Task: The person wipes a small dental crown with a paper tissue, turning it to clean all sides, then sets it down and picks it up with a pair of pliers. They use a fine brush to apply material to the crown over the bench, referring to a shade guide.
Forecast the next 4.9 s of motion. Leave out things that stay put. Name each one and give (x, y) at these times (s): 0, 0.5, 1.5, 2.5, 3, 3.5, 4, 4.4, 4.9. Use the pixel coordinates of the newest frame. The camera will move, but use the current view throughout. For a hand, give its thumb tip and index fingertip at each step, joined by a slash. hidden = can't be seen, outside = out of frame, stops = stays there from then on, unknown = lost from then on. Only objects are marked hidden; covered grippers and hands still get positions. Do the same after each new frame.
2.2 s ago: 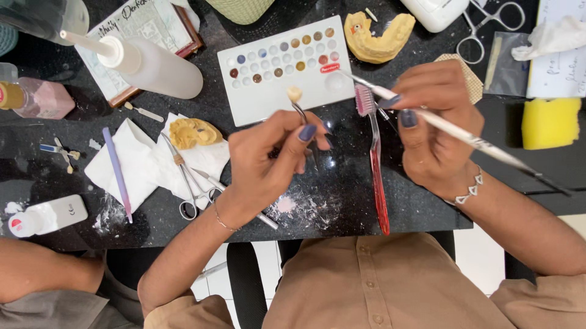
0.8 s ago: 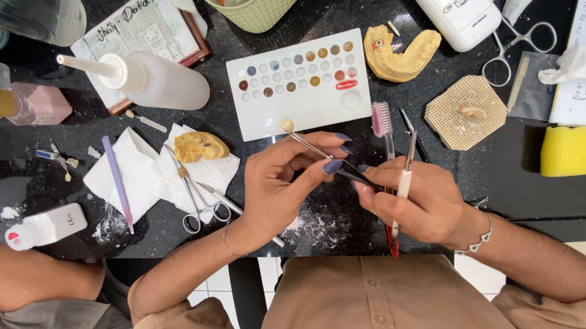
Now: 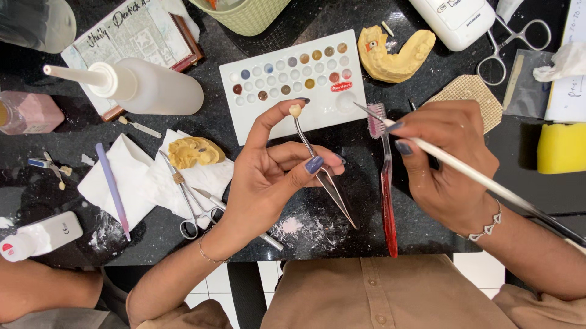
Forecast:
metal tweezers: (323, 173) (328, 178) (333, 183) (335, 183) (337, 184) (345, 193) stops
small ivory dental crown: (295, 111) (311, 117) (320, 126) (322, 131) (322, 134) (334, 143) (336, 146) (336, 145) (332, 142)
white-handled fine brush: (467, 171) (456, 164) (456, 167) (453, 167) (466, 200) (454, 228) stops
left hand: (314, 164)/(298, 103) (321, 171)/(323, 130) (327, 177)/(337, 149) (331, 176)/(338, 155) (332, 178)/(337, 161) (339, 188)/(347, 174) (340, 191)/(347, 178) (340, 191)/(348, 176) (337, 187)/(347, 174)
right hand: (401, 135)/(404, 128) (386, 133)/(388, 125) (385, 133)/(387, 126) (384, 135)/(385, 126) (413, 168)/(410, 151) (401, 189)/(399, 184) (401, 190)/(397, 183) (400, 193)/(396, 185) (408, 194)/(408, 185)

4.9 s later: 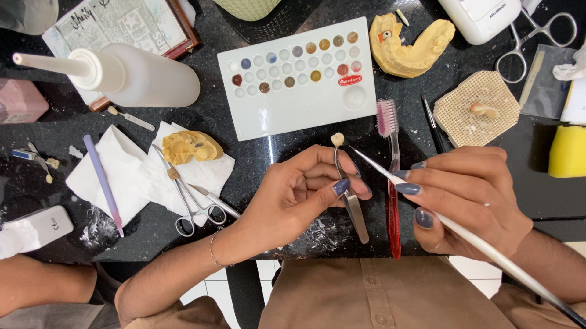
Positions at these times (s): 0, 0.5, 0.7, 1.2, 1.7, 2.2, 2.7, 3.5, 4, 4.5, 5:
small ivory dental crown: (338, 139) (339, 141) (339, 141) (340, 142) (338, 141) (340, 142) (339, 142) (339, 142) (339, 143) (340, 145) (345, 157)
white-handled fine brush: (467, 235) (460, 237) (459, 237) (459, 237) (457, 237) (458, 240) (457, 238) (455, 238) (457, 239) (468, 240) (476, 246)
left hand: (342, 186)/(352, 173) (342, 191)/(353, 177) (342, 192)/(353, 176) (341, 192)/(352, 176) (341, 189)/(351, 175) (341, 191)/(352, 177) (341, 192)/(351, 177) (342, 192)/(352, 177) (339, 196)/(351, 176) (339, 197)/(350, 181) (343, 199)/(351, 188)
right hand: (417, 197)/(418, 188) (410, 194)/(404, 186) (409, 194)/(405, 185) (408, 195)/(404, 185) (407, 194)/(407, 185) (407, 198)/(407, 192) (404, 196)/(400, 185) (404, 197)/(401, 185) (405, 195)/(403, 185) (418, 208)/(429, 203) (430, 233)/(476, 228)

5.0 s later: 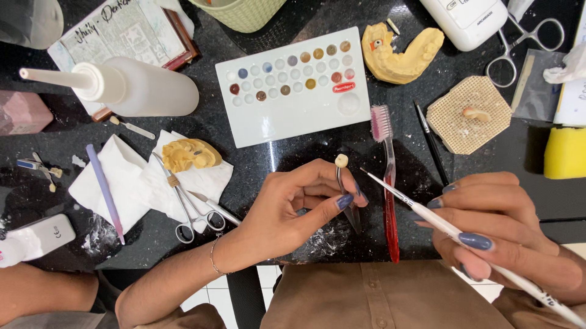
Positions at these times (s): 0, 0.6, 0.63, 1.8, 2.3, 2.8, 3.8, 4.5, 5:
small ivory dental crown: (342, 161) (343, 164) (343, 164) (340, 162) (340, 162) (341, 164) (339, 158) (335, 150) (336, 151)
white-handled fine brush: (472, 247) (468, 248) (468, 248) (464, 254) (462, 251) (458, 251) (456, 184) (460, 186) (465, 198)
right hand: (426, 234)/(470, 229) (423, 225)/(436, 221) (423, 226)/(435, 221) (421, 251)/(437, 224) (427, 253)/(444, 227) (420, 252)/(436, 227) (422, 167)/(429, 158) (410, 157)/(421, 151) (430, 184)/(439, 179)

